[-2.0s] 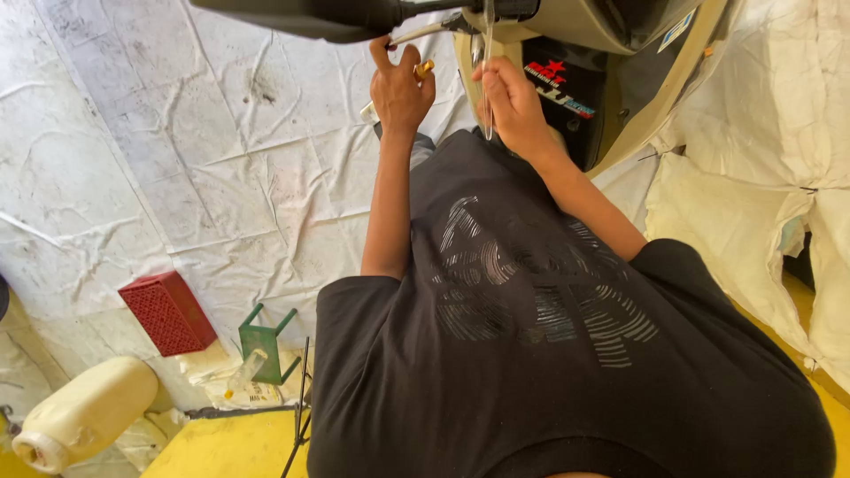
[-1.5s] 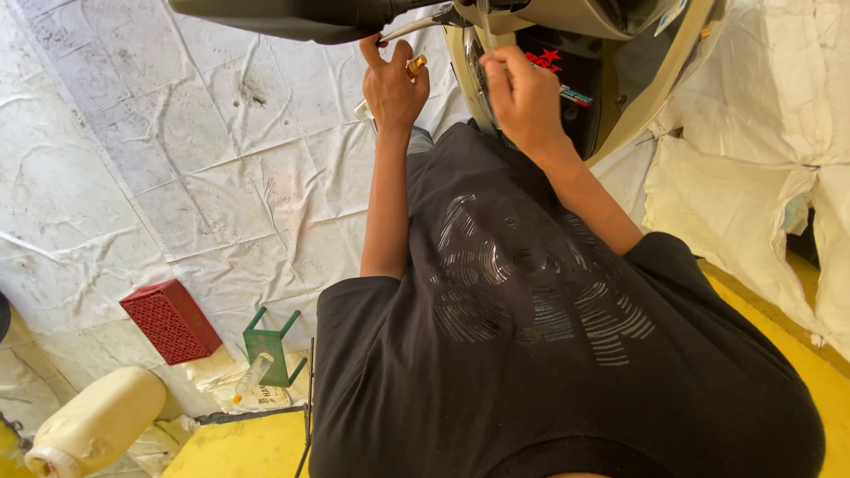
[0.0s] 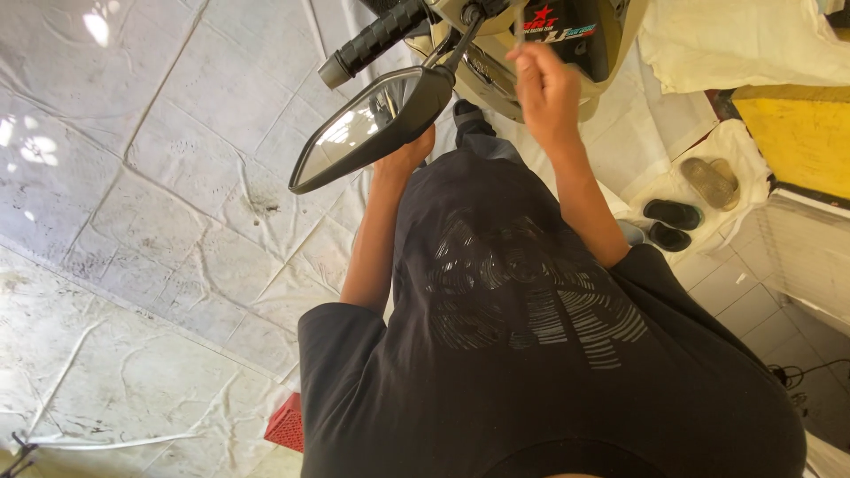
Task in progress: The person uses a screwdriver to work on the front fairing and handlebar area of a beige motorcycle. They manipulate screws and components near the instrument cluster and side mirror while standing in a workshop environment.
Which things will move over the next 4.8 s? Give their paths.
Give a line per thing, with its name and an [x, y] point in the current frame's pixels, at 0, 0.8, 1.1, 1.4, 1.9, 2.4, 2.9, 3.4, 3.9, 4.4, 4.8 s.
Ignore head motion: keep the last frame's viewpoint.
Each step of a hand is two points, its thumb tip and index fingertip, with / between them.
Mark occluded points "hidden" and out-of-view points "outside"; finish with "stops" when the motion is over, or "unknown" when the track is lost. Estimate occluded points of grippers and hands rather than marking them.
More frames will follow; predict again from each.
clear toothbrush: [519, 33] [501, 35] [508, 31] [515, 26] [474, 37] [512, 27] [475, 35] [508, 27] [479, 38] [511, 28] [503, 31]
left hand: [418, 113]/[412, 106] [359, 170]/[355, 166] [392, 134]/[389, 129] [406, 109]/[405, 105] [402, 111]/[403, 104] stops
right hand: [517, 57]/[506, 58] [501, 60]/[489, 59] [508, 53]/[497, 49] [517, 45]/[505, 44] [484, 68]/[474, 66] [514, 46]/[503, 43] [486, 65]/[476, 61] [509, 46]/[499, 44] [490, 67]/[480, 65] [513, 47]/[503, 44] [504, 52]/[493, 49]

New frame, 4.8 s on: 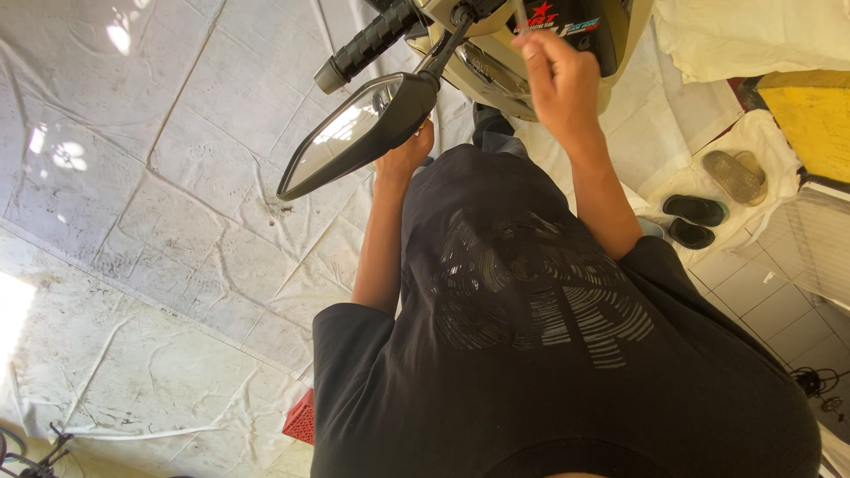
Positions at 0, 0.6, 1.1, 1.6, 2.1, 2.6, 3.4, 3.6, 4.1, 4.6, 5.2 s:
clear toothbrush: [522, 24] [520, 22] [490, 36] [520, 22] [496, 32] [507, 25] [509, 24] [489, 35] [519, 20] [489, 40] [496, 33]
right hand: [523, 45]/[512, 42] [526, 46]/[513, 43] [502, 66]/[492, 65] [524, 44]/[511, 48] [509, 60]/[499, 60] [514, 52]/[504, 50] [518, 49]/[504, 52] [505, 65]/[494, 65] [526, 41]/[514, 47] [503, 65]/[497, 70] [506, 57]/[500, 60]

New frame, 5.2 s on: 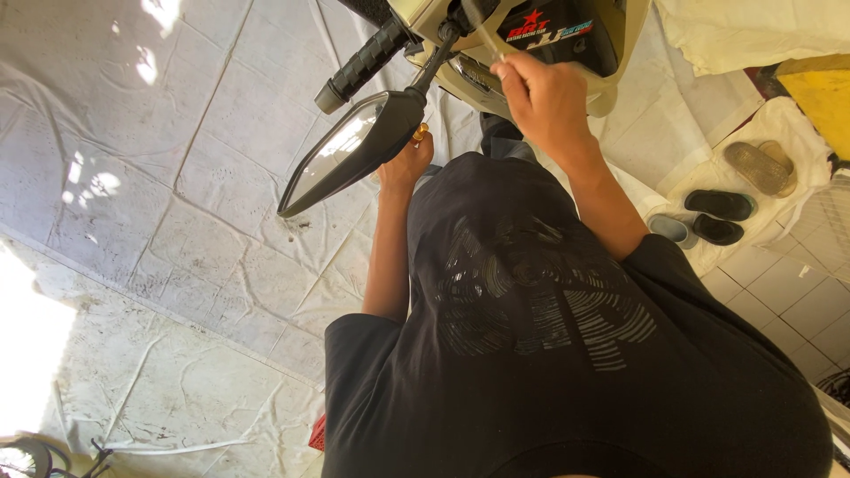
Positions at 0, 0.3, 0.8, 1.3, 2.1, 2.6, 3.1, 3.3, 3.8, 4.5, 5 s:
clear toothbrush: [490, 44] [497, 40] [488, 47] [499, 43] [490, 47] [491, 49] [474, 62] [474, 61] [472, 74] [469, 75] [495, 55]
right hand: [501, 66]/[496, 69] [505, 59]/[501, 66] [504, 69]/[499, 72] [510, 63]/[502, 68] [501, 72]/[490, 78] [499, 73]/[485, 82] [486, 87]/[476, 94] [482, 87]/[470, 97] [484, 97]/[473, 109] [479, 97]/[470, 107] [501, 72]/[488, 84]

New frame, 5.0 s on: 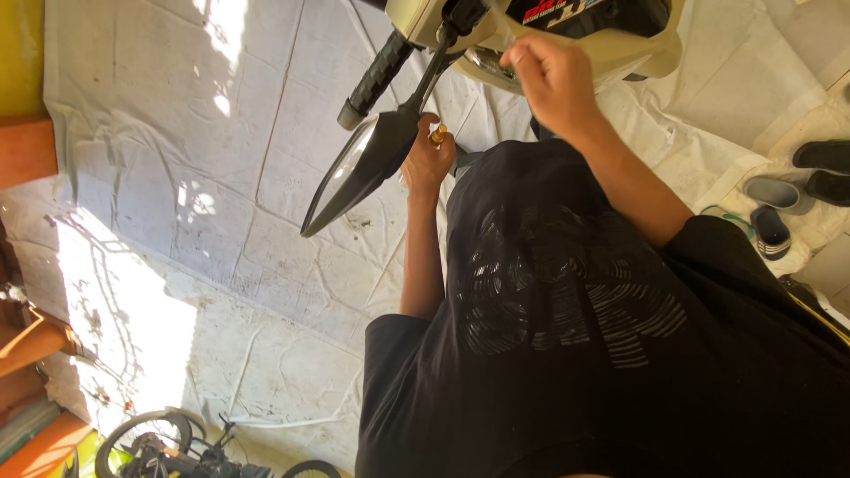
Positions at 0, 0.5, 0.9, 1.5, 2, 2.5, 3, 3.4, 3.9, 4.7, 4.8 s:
clear toothbrush: [506, 33] [476, 61] [488, 58] [480, 70] [494, 38] [522, 24] [529, 10] [530, 14] [514, 38] [487, 51] [488, 64]
small clear spray bottle with gold top: [438, 135] [437, 141] [436, 142] [435, 141] [435, 145] [433, 143] [433, 131] [434, 126] [427, 124] [420, 135] [420, 136]
left hand: [442, 137]/[436, 121] [442, 141]/[437, 128] [443, 142]/[437, 130] [442, 142]/[437, 129] [439, 145]/[438, 134] [441, 143]/[439, 133] [440, 131]/[436, 125] [439, 125]/[435, 121] [433, 120]/[431, 124] [428, 131]/[428, 141] [428, 132]/[427, 138]
right hand: [514, 50]/[503, 65] [491, 83]/[487, 90] [500, 76]/[494, 82] [492, 99]/[482, 107] [501, 57]/[493, 68] [546, 32]/[537, 42] [552, 15]/[542, 26] [540, 19]/[537, 40] [536, 50]/[531, 66] [508, 65]/[522, 77] [508, 77]/[523, 88]

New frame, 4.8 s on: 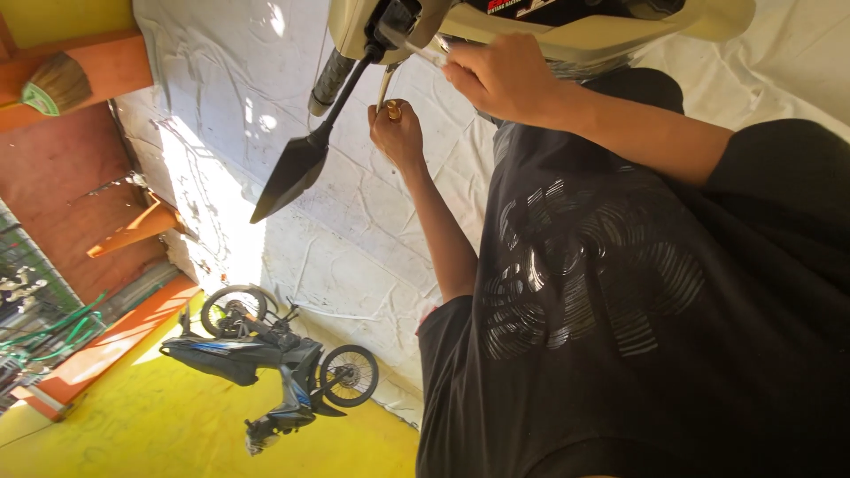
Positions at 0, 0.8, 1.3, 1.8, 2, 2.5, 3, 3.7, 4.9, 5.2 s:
clear toothbrush: [425, 54] [434, 66] [432, 46] [426, 45] [433, 44] [422, 52] [439, 50] [434, 41] outside outside
small clear spray bottle with gold top: [393, 110] [402, 116] [397, 109] [392, 110] [392, 106] [391, 106] [391, 104] [393, 102] [390, 94] [393, 88]
left hand: [400, 106]/[402, 110] [401, 107]/[405, 112] [404, 102]/[406, 107] [398, 104]/[401, 109] [398, 102]/[401, 106] [396, 101]/[398, 105] [396, 98]/[400, 102] [399, 97]/[402, 98] [393, 87]/[396, 92] [397, 88]/[401, 83]
right hand: [449, 68]/[469, 77] [456, 74]/[474, 82] [453, 64]/[468, 72] [448, 59]/[469, 70] [449, 58]/[466, 66] [438, 61]/[452, 69] [449, 49]/[459, 67] [448, 54]/[456, 67] [467, 1]/[475, 30] outside/[484, 28]

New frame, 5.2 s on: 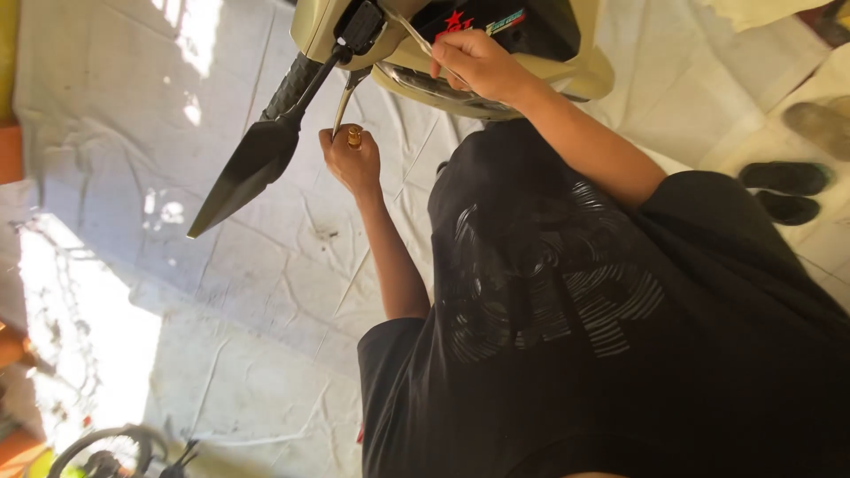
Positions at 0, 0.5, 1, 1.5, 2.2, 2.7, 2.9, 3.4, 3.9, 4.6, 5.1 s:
clear toothbrush: [417, 37] [513, 92] [568, 64] [623, 36] [631, 6] outside outside outside outside outside outside
small clear spray bottle with gold top: [355, 137] [412, 169] [481, 172] [540, 104] [523, 42] [543, 57] [521, 51] [474, 38] [481, 49] [492, 69] [493, 7]
left hand: [359, 137]/[362, 133] [429, 160]/[431, 150] [448, 125]/[484, 141] [526, 36]/[555, 64] [452, 22]/[514, 33] [494, 47]/[541, 35] [488, 47]/[520, 40] [470, 23]/[487, 38] [469, 13]/[495, 24] [510, 41]/[504, 53] [515, 1]/[505, 7]
right hand: [435, 51]/[436, 77] [524, 101]/[516, 121] [545, 125]/[541, 138] [631, 53]/[614, 72] [647, 16]/[640, 40] outside outside outside outside outside outside

